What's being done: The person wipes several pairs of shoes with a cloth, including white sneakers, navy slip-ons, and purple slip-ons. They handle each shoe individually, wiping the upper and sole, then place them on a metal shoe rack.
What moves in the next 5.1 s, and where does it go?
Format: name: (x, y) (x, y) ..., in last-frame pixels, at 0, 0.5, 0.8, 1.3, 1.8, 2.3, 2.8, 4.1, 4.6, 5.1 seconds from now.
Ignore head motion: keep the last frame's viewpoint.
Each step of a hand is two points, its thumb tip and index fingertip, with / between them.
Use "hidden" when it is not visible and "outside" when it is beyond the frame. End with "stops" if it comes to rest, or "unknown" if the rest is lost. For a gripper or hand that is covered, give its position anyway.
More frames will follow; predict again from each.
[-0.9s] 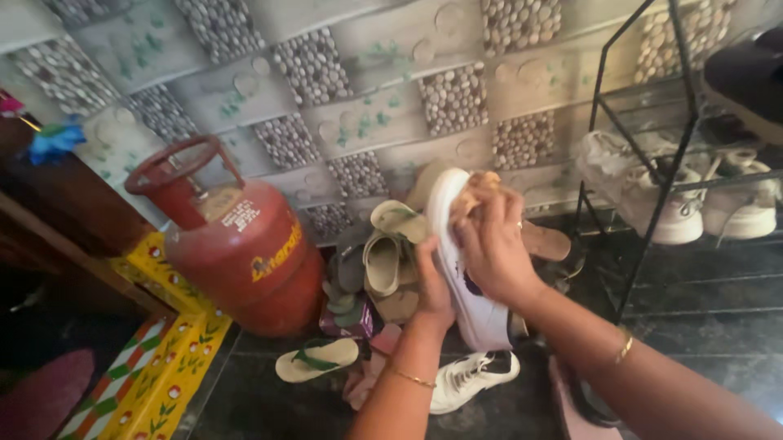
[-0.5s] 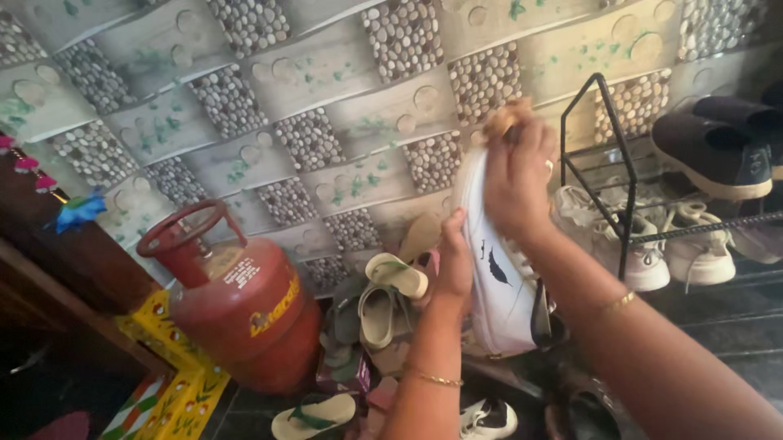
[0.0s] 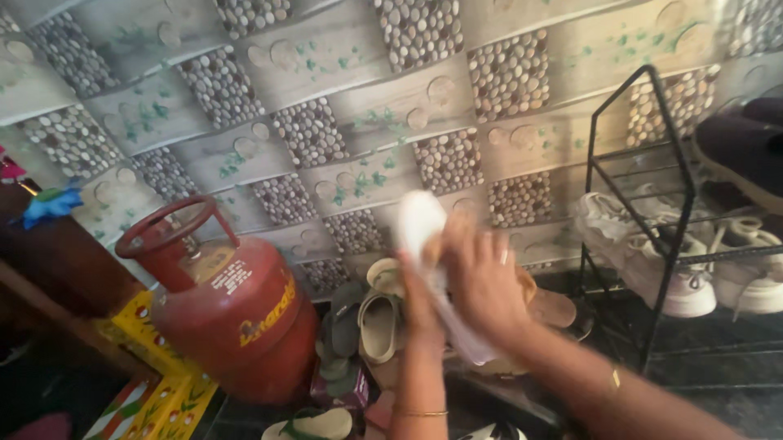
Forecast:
white sneaker with dark logo: (440, 269) (423, 278) (421, 262) (405, 274) (454, 258) (502, 262) (506, 264) (461, 256) (480, 257) (486, 209)
orange-brown wiping cloth: (450, 235) (475, 254) (463, 260) (444, 249) (487, 217) (530, 216) (513, 217) (525, 285) (475, 268) (568, 220)
left hand: (397, 258)/(434, 238) (389, 263)/(400, 251) (400, 262)/(419, 250) (399, 279)/(431, 250) (430, 267)/(465, 258) (498, 287)/(469, 254) (485, 301)/(480, 254) (444, 266)/(458, 252) (458, 275)/(482, 265) (510, 268)/(456, 219)
right hand: (453, 276)/(455, 238) (489, 283)/(478, 251) (459, 294)/(453, 265) (443, 295)/(430, 269) (487, 233)/(495, 215) (537, 216)/(534, 221) (509, 247)/(503, 228) (501, 310)/(498, 285) (477, 300)/(463, 268) (534, 295)/(544, 229)

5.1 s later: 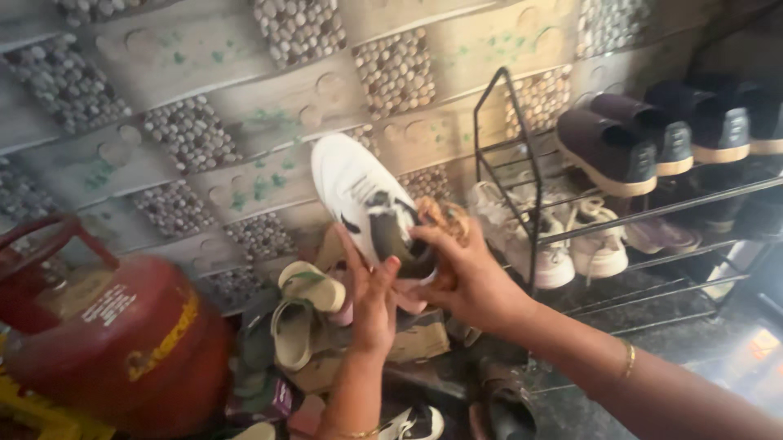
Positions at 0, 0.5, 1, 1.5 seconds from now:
white sneaker with dark logo: (369, 214) (623, 75) (561, 158) (552, 163)
orange-brown wiping cloth: (440, 220) (699, 108) (600, 163) (586, 186)
left hand: (395, 269)/(347, 224) (643, 167)/(631, 106) (590, 200)/(563, 162) (577, 194)/(562, 181)
right hand: (417, 293)/(420, 230) (629, 168)/(664, 125) (578, 198)/(593, 161) (573, 206)/(578, 170)

